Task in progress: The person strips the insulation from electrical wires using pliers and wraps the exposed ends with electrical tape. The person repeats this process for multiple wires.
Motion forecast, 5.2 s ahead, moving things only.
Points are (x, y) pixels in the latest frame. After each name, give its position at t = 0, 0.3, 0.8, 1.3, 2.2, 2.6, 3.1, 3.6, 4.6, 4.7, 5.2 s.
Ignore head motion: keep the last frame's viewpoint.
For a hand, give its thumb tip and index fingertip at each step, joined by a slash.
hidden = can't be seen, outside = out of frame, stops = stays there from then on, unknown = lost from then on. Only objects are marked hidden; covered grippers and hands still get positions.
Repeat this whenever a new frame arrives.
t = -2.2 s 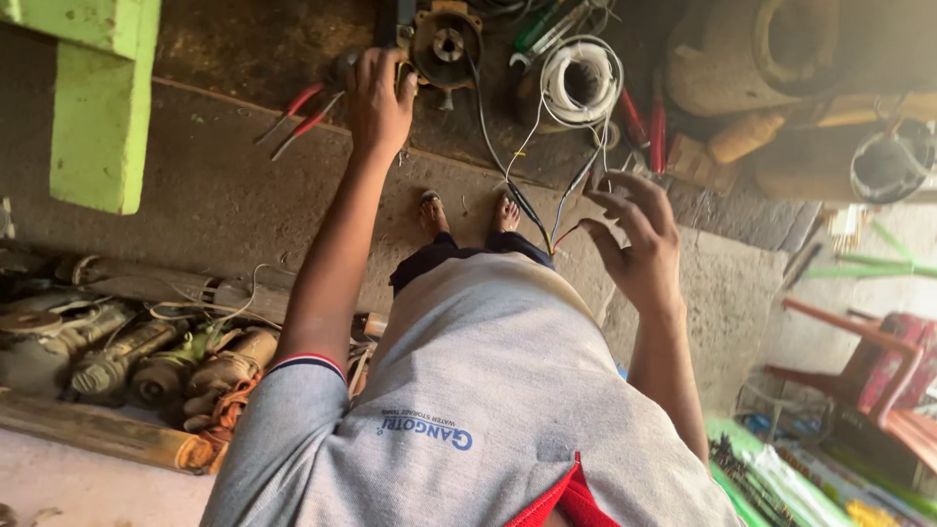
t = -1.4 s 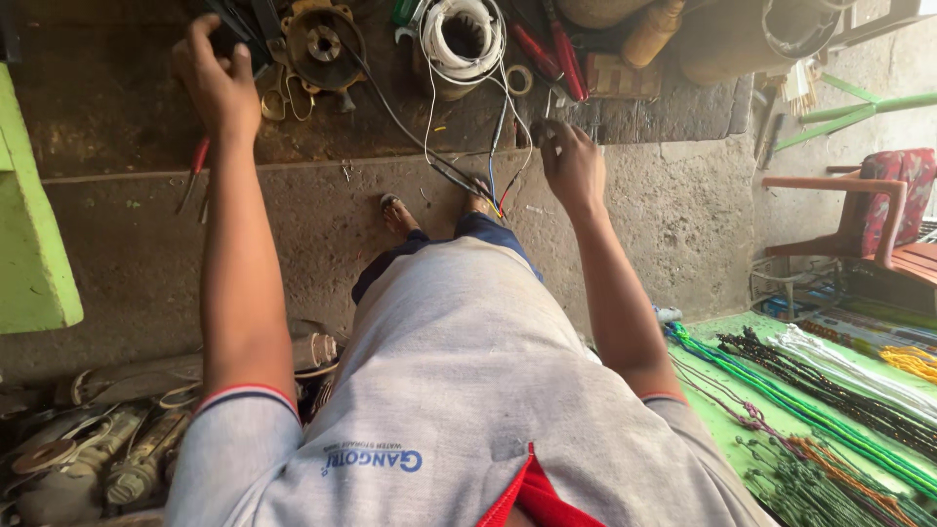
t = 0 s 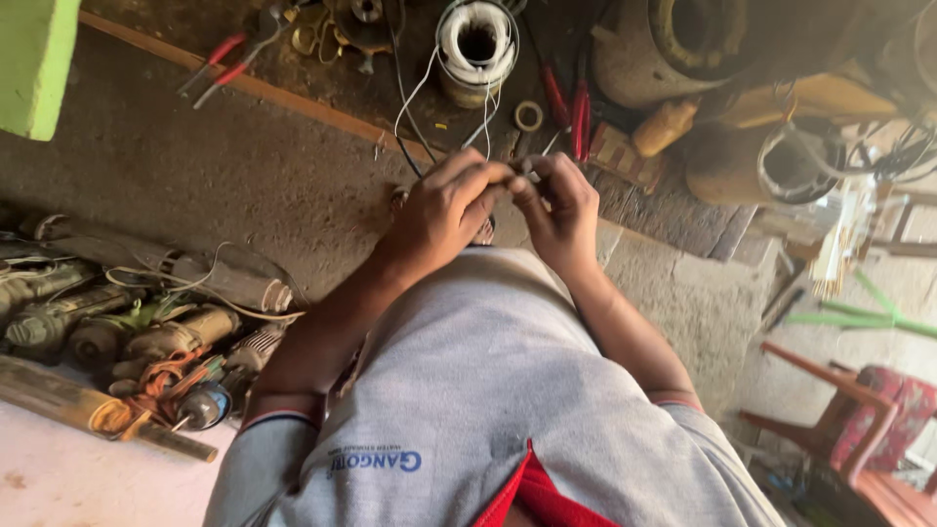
short black rubber tape strip: (515, 171) (537, 181) (545, 174) (538, 216) (461, 187) (483, 211) hidden hidden (493, 189) (495, 192) (488, 194)
whitish tape backing scrap: hidden (508, 192) (579, 189) (567, 212) (573, 213) (588, 210) hidden hidden hidden hidden hidden
spliced red and white wire: hidden hidden hidden hidden hidden hidden (465, 171) (493, 145) (487, 165) stops
left hand: (500, 192)/(505, 176) (480, 198)/(477, 195) (517, 200)/(504, 193) (542, 224)/(533, 201) (455, 194)/(450, 191) (474, 226)/(465, 212) (458, 197)/(441, 182) (471, 169)/(464, 160) (473, 177)/(470, 160) (474, 178)/(474, 160) (471, 173)/(465, 167)
right hand: (515, 182)/(519, 171) (570, 167)/(564, 180) (582, 190)/(570, 188) (560, 218)/(547, 206) (566, 217)/(576, 188) (493, 224)/(493, 207) (540, 131)/(536, 131) (572, 130)/(568, 124) (488, 172)/(487, 172) (488, 172)/(486, 171) (484, 178)/(489, 181)

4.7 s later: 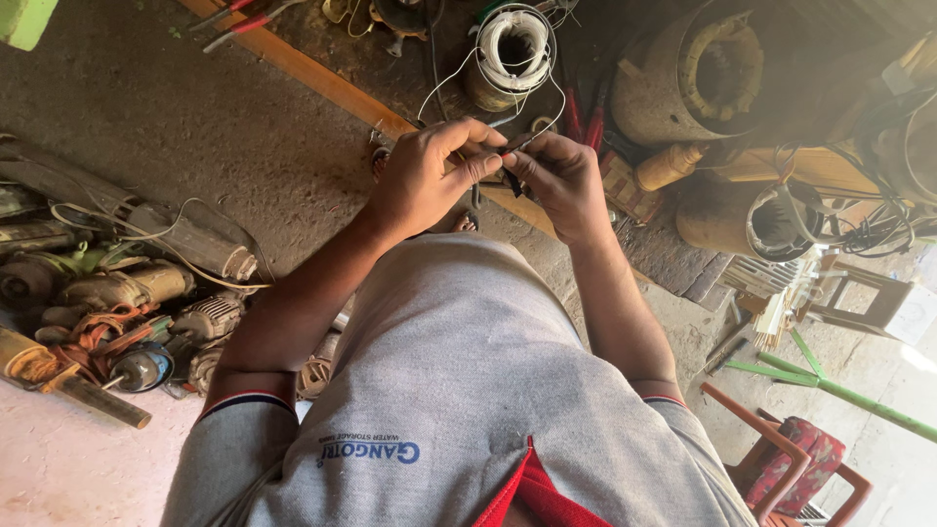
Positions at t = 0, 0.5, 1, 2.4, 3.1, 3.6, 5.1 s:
short black rubber tape strip: (514, 180) (507, 181) (492, 194) (508, 207) (513, 151) (517, 204) (498, 119)
left hand: (499, 161)/(500, 142) (497, 155)/(490, 147) (491, 171)/(489, 159) (500, 174)/(499, 164) (507, 168)/(501, 154) (498, 165)/(493, 150) (503, 174)/(497, 147)
right hand: (510, 158)/(509, 156) (505, 163)/(509, 168) (496, 181)/(497, 176) (509, 181)/(508, 178) (518, 130)/(527, 112) (511, 179)/(506, 176) (508, 126)/(508, 115)

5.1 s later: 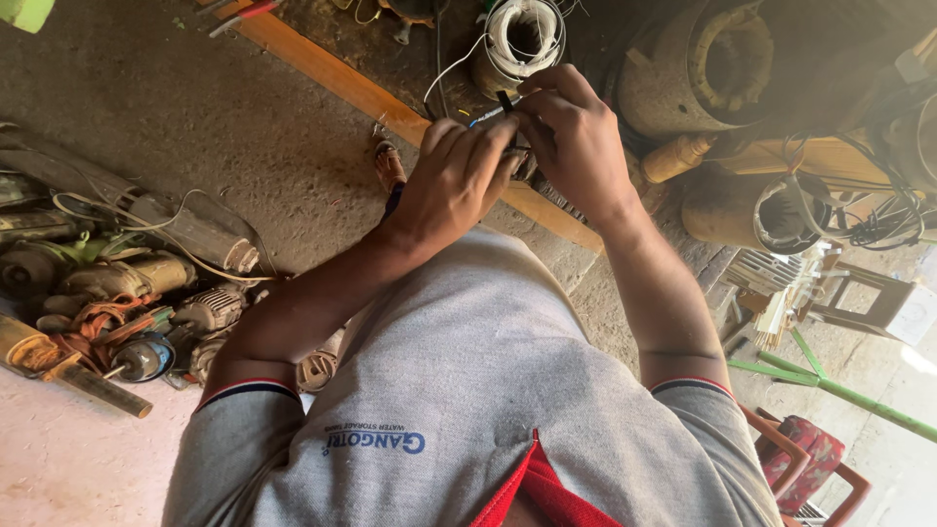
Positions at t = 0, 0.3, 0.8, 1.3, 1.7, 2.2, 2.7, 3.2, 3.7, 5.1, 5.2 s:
short black rubber tape strip: (507, 105) (520, 166) (518, 167) (517, 168) (515, 159) hidden hidden hidden hidden hidden hidden
left hand: (511, 163)/(506, 135) (510, 166)/(507, 161) (503, 164)/(500, 153) (515, 167)/(509, 148) (508, 164)/(499, 156) (512, 159)/(502, 143) (502, 165)/(497, 153) (514, 166)/(506, 151) (501, 162)/(498, 152) (511, 171)/(509, 138) (509, 165)/(508, 145)
right hand: (517, 113)/(518, 101) (533, 158)/(532, 134) (526, 128)/(525, 113) (542, 141)/(539, 113) (524, 156)/(528, 154) (522, 117)/(521, 97) (518, 150)/(522, 147) (518, 116)/(519, 95) (516, 160)/(522, 156) (517, 122)/(516, 108) (516, 125)/(515, 113)

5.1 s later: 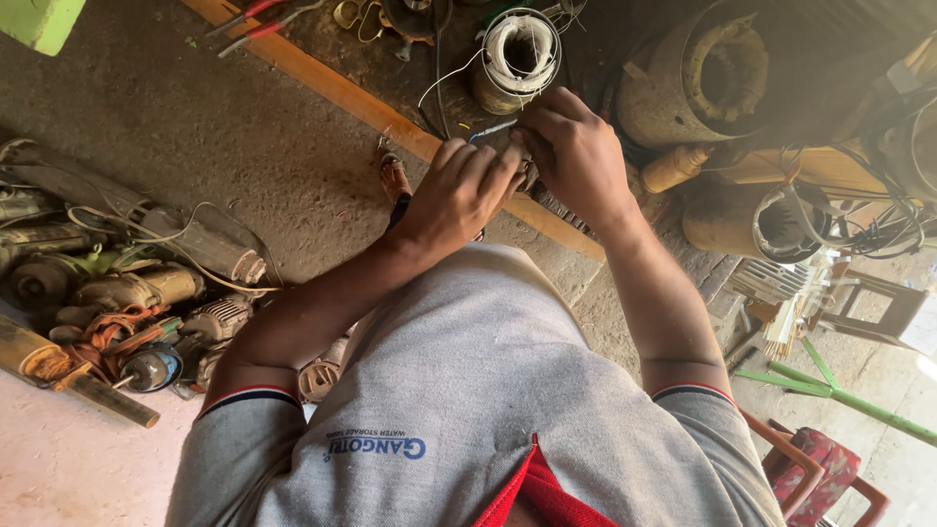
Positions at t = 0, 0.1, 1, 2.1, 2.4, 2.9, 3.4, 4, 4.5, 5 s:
spliced red and white wire: (521, 146) (520, 146) (525, 141) (528, 149) (522, 164) (512, 162) (526, 164) (532, 159) (529, 164) (525, 145)
left hand: (513, 177)/(511, 145) (511, 171)/(510, 151) (513, 172)/(516, 146) (513, 169)/(514, 146) (513, 173)/(509, 162) (509, 169)/(514, 162) (512, 175)/(506, 164) (520, 166)/(512, 155) (521, 176)/(517, 168) (513, 153)/(509, 145)
right hand: (517, 129)/(517, 116) (517, 132)/(516, 120) (522, 128)/(519, 113) (527, 137)/(523, 120) (534, 177)/(534, 144) (525, 189)/(518, 169) (537, 149)/(541, 135) (549, 163)/(541, 136) (864, 153)/(886, 129) (786, 132)/(809, 112)

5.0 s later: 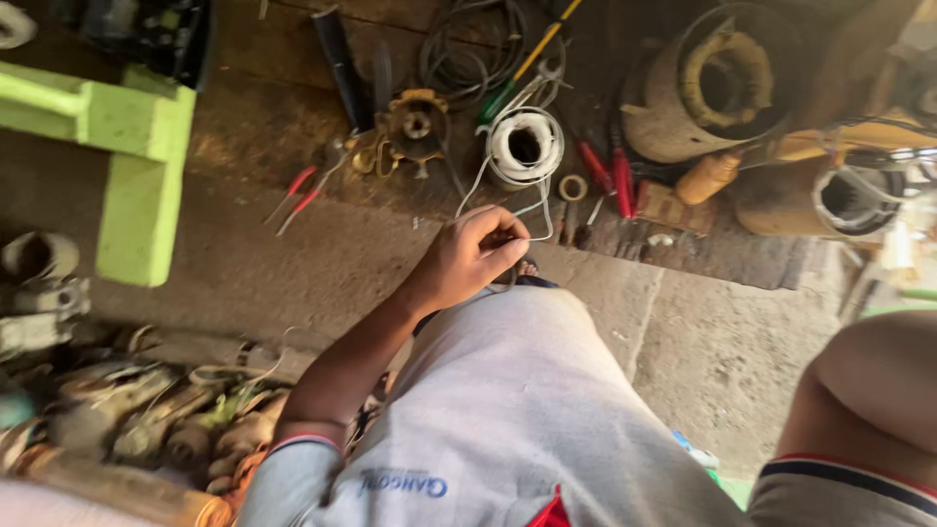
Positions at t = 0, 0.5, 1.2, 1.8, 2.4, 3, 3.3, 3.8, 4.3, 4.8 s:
spliced red and white wire: (530, 240) (544, 264) (504, 223) (508, 218) (521, 222) (516, 229) (504, 233) (514, 222) (523, 233) (521, 216)
left hand: (522, 250)/(518, 244) (536, 272)/(532, 269) (497, 227)/(494, 223) (499, 226)/(501, 222) (511, 238)/(507, 226) (510, 241)/(507, 233) (502, 239)/(508, 235) (508, 241)/(503, 221) (514, 243)/(521, 237) (516, 231)/(511, 221)
right hand: (742, 156)/(757, 133) (731, 60)/(748, 32) (746, 113)/(766, 80) (519, 228)/(511, 210) (535, 198)/(535, 198) (535, 217)/(517, 209) (518, 241)/(509, 235) (507, 211)/(507, 208) (535, 243)/(534, 227) (524, 207)/(523, 201)

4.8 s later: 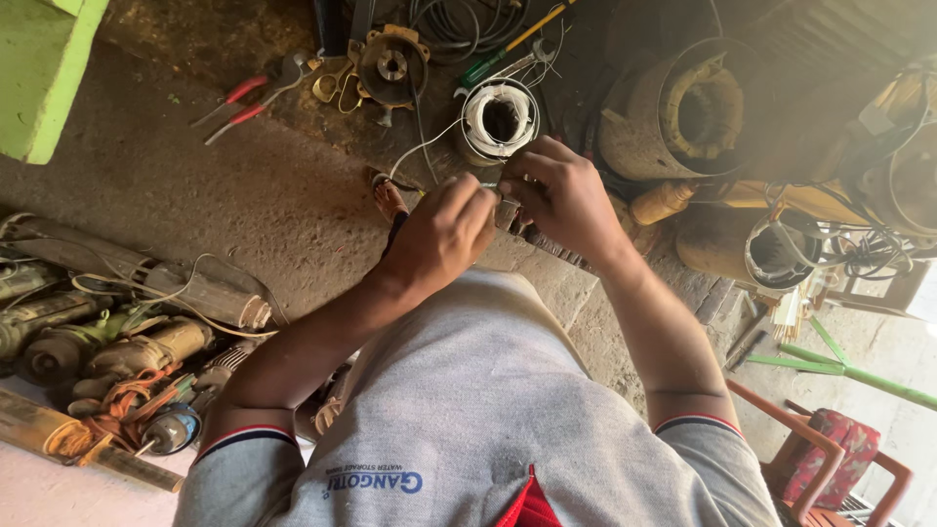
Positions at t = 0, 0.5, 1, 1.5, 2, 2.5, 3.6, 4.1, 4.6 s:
black electrical tape roll: (535, 176) (535, 176) (535, 176) (535, 176) (535, 176) (535, 176) (502, 212) (484, 214) (491, 204)
spliced red and white wire: (502, 196) (508, 203) (514, 210) (486, 192) (496, 188) (499, 196) (488, 222) (482, 206) (481, 195)
left hand: (493, 211)/(490, 198) (497, 211)/(493, 201) (505, 215)/(492, 210) (481, 175)/(469, 180) (474, 204)/(456, 194) (469, 207)/(461, 205) (467, 230)/(473, 222) (470, 217)/(472, 193) (484, 235)/(476, 224)
right hand: (509, 187)/(509, 179) (501, 239)/(507, 223) (515, 220)/(501, 226) (505, 307)/(503, 286) (535, 173)/(528, 165) (527, 198)/(535, 179) (514, 228)/(508, 232) (493, 232)/(497, 232) (505, 223)/(508, 200)

